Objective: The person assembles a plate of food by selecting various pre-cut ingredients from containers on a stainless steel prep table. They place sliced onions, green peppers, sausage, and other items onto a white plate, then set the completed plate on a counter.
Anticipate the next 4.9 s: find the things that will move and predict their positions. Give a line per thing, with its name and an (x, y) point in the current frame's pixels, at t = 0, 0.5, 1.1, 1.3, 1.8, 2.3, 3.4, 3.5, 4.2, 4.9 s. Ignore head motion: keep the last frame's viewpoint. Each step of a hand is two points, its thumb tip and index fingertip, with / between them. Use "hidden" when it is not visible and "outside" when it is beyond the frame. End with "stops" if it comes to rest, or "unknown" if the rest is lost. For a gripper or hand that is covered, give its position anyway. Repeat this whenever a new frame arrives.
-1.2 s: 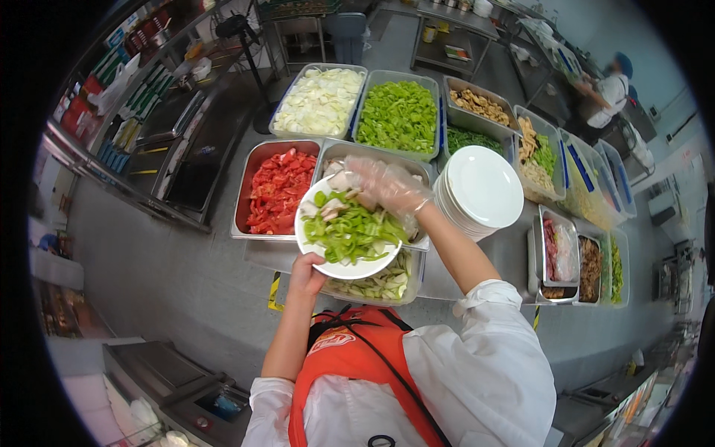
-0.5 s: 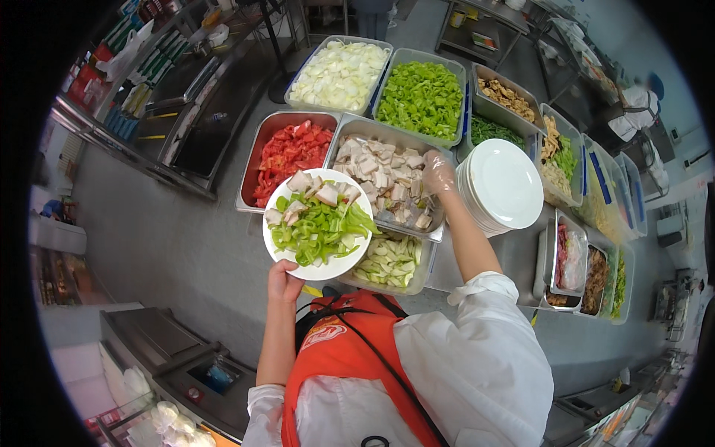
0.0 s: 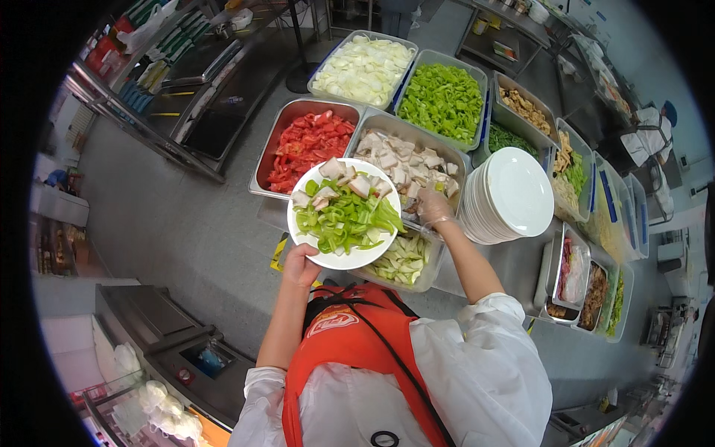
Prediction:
white plate of green peppers and pork: (344, 213) (353, 218) (376, 226) (366, 224) (351, 225) (359, 225) (356, 227) (358, 225) (367, 230) (369, 231)
pale pork belly slices: hidden hidden hidden hidden hidden hidden (427, 150) (415, 147) (358, 184) (365, 192)
left hand: (312, 253)/(317, 226) (321, 254)/(324, 225) (338, 254)/(344, 224) (329, 255)/(334, 226) (318, 260)/(322, 231) (326, 257)/(330, 230) (324, 261)/(328, 233) (324, 260)/(328, 232) (333, 260)/(339, 229) (332, 262)/(339, 231)
right hand: (419, 201)/(422, 197) (427, 208)/(426, 202) (397, 159)/(392, 151) (455, 141)/(450, 136) (445, 183)/(445, 184) (401, 173)/(403, 162) (425, 147)/(430, 147) (414, 147)/(420, 146) (353, 169)/(353, 160) (377, 193)/(370, 172)

